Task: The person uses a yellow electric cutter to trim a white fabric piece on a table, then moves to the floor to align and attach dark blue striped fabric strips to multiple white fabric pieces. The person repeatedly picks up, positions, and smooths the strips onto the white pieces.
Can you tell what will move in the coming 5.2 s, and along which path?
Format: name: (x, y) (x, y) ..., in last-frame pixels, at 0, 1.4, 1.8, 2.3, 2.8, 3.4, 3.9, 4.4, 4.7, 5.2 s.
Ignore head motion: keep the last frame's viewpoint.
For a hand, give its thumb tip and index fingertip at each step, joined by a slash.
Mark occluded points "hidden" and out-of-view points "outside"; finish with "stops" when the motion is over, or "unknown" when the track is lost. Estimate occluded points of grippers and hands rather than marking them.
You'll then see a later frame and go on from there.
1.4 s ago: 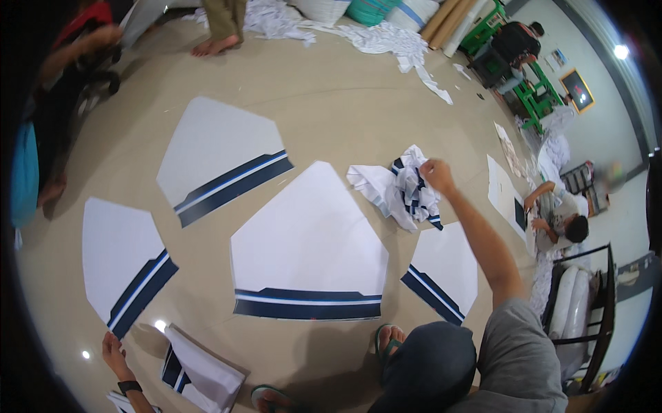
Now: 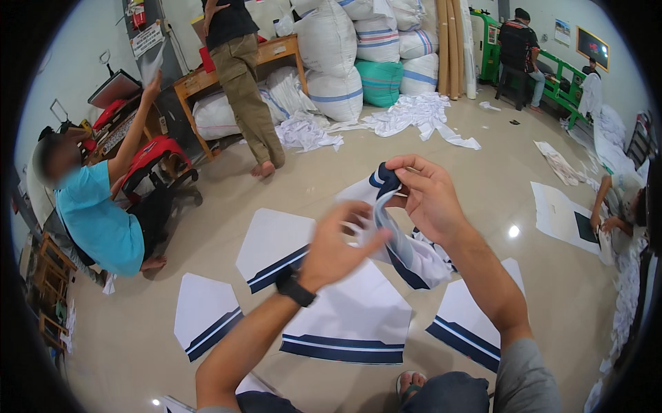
white fabric panel with navy striped band: (391, 219) (245, 288) (280, 273) (336, 241) (347, 267) (342, 304) (342, 313) (345, 310) (336, 301) (336, 301)
left hand: (374, 230)/(362, 213) (165, 335)/(162, 326) (159, 310)/(162, 299) (231, 222)/(238, 222) (278, 302)/(279, 297) (278, 341)/(274, 338) (275, 349)/(272, 346) (275, 350)/(272, 346) (269, 348)/(264, 342) (281, 324)/(280, 321)
right hand: (402, 168)/(390, 163) (304, 200)/(300, 190) (355, 208)/(352, 201) (425, 174)/(418, 173) (422, 290)/(422, 290) (405, 350)/(404, 351) (405, 362)/(406, 361) (404, 364)/(407, 362) (421, 308)/(426, 307) (435, 260)/(438, 258)

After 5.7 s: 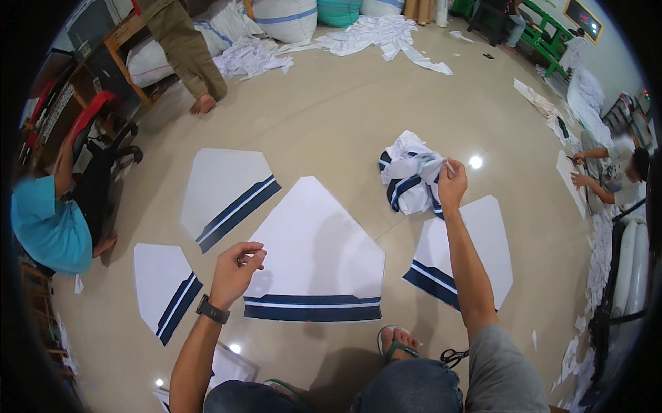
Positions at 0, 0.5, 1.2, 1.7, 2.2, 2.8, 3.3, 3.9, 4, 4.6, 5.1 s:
white fabric panel with navy striped band: (416, 181) (406, 167) (262, 333) (244, 381) stops
white fabric panel with navy striped band: outside outside outside outside (173, 397) (179, 391) (170, 402) (163, 407) (159, 403) (105, 384) (161, 386)
left hand: (262, 254)/(262, 248) (241, 367)/(242, 363) outside outside/(168, 410) (178, 393)/(168, 394) (181, 395)/(171, 399) (187, 407)/(173, 396) outside outside unknown
right hand: (439, 168)/(443, 164) (399, 180)/(401, 174) (272, 299)/(278, 300) (204, 374)/(207, 365) (190, 361)/(194, 358) (157, 353)/(155, 351) (172, 388)/(166, 389) (128, 357)/(126, 359) (123, 348)/(120, 350) (89, 340)/(88, 342) (175, 351)/(174, 354)

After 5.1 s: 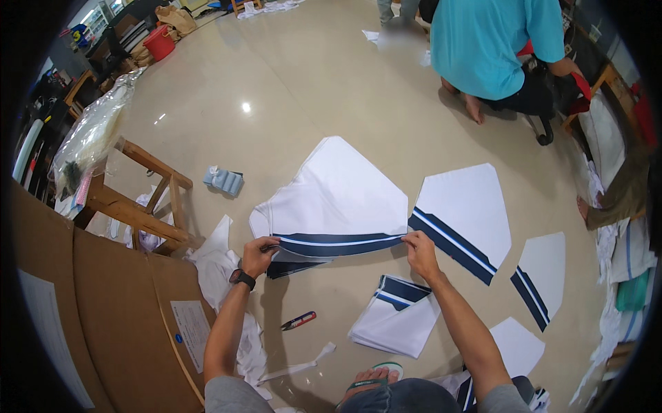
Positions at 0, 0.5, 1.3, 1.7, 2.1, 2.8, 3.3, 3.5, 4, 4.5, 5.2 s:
white fabric panel with navy striped band: (452, 385) (452, 385) (439, 398) (515, 381) (560, 359) (562, 372) (552, 359) (475, 358) (345, 202) (326, 141) (340, 201)
white fabric panel with navy striped band: (339, 201) (344, 214) (333, 211) stops
left hand: (277, 249)/(278, 244) (275, 264)/(280, 257) (411, 366)/(417, 360) (456, 358)/(455, 352) (491, 289)/(482, 288) (569, 313)/(558, 301) (461, 330)/(474, 305) (367, 310)/(378, 294) (266, 163)/(265, 168) (241, 163)/(249, 158) (276, 245)/(275, 238)
right hand: (410, 243)/(405, 240) (409, 263)/(404, 256) (431, 390)/(434, 386) (513, 356)/(510, 356) (585, 323)/(578, 326) (582, 312)/(572, 294) (618, 294)/(606, 289) (600, 249)/(590, 244) (436, 131)/(435, 124) (411, 154)/(406, 146) (402, 238)/(406, 234)

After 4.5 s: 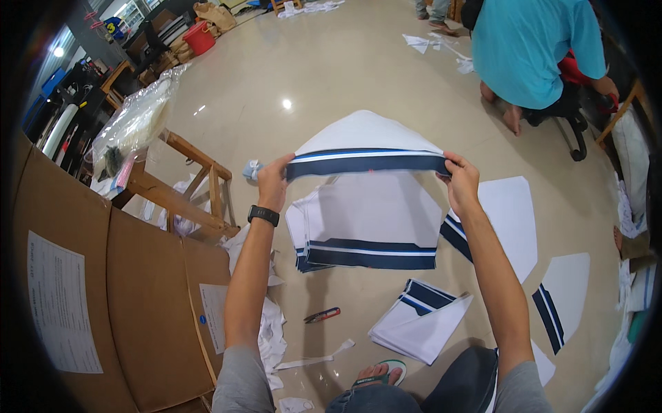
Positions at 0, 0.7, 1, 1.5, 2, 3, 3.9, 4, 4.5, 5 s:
white fabric panel with navy striped band: (367, 145) (377, 204) (379, 212) (379, 217) (378, 223) stops
left hand: (284, 160)/(292, 155) (311, 240)/(311, 233) (308, 249)/(306, 242) (307, 254)/(305, 246) (297, 251)/(293, 243) (450, 291)/(453, 277) unknown
right hand: (448, 162)/(444, 155) (433, 244)/(437, 241) (436, 255)/(440, 252) (436, 260)/(442, 257) (487, 298)/(489, 297) outside unknown

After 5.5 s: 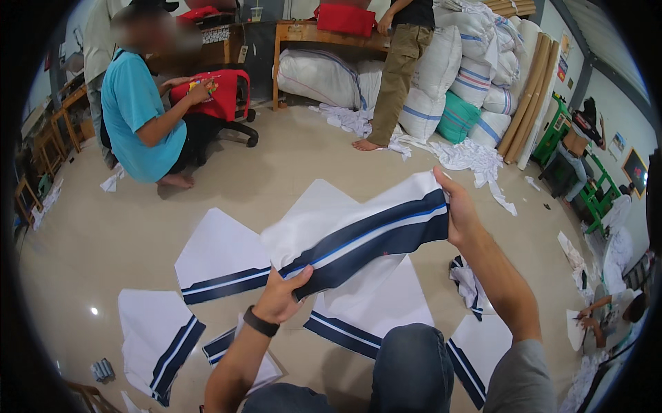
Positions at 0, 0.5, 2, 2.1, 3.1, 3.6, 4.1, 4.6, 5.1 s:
white fabric panel with navy striped band: (362, 235) (356, 244) (202, 207) (200, 203) (214, 241) (201, 205) (218, 253) (220, 256) (221, 258)
left hand: (292, 258)/(303, 244) (290, 268)/(292, 259) (147, 205)/(148, 197) (146, 207)/(147, 198) (170, 247)/(173, 245) (156, 225)/(159, 221) (183, 290)/(181, 287) (185, 298)/(183, 296) (184, 301)/(181, 300)
right hand: (437, 169)/(417, 178) (428, 195)/(417, 198) (243, 163)/(243, 163) (243, 165)/(243, 165) (253, 216)/(252, 219) (247, 198)/(246, 198) (271, 267)/(272, 267) (278, 275)/(279, 274) (279, 279)/(281, 278)

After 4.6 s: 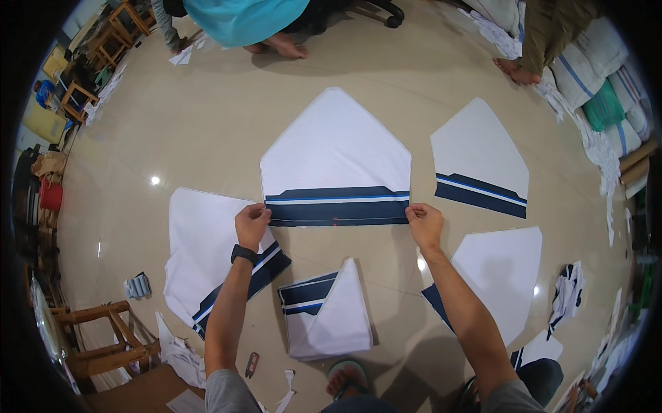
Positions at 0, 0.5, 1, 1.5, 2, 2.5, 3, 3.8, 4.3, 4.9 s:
white fabric panel with navy striped band: hidden hidden hidden hidden (567, 305) (576, 296) (580, 315) (430, 264) (348, 135) (326, 119)
left hand: (267, 212)/(264, 206) (264, 215)/(260, 211) (264, 214)/(258, 209) (224, 221)/(222, 216) (238, 237)/(239, 223) (327, 247)/(322, 228) (575, 312)/(583, 289) (297, 255)/(299, 236) (239, 84)/(237, 85) (254, 153)/(249, 142)
right hand: (410, 210)/(411, 208) (409, 216)/(411, 215) (411, 218)/(414, 215) (587, 268)/(587, 269) (565, 314)/(564, 314) (591, 294)/(590, 295) (590, 304)/(589, 292) (525, 224)/(523, 212) (455, 65)/(454, 67) (412, 135)/(408, 135)

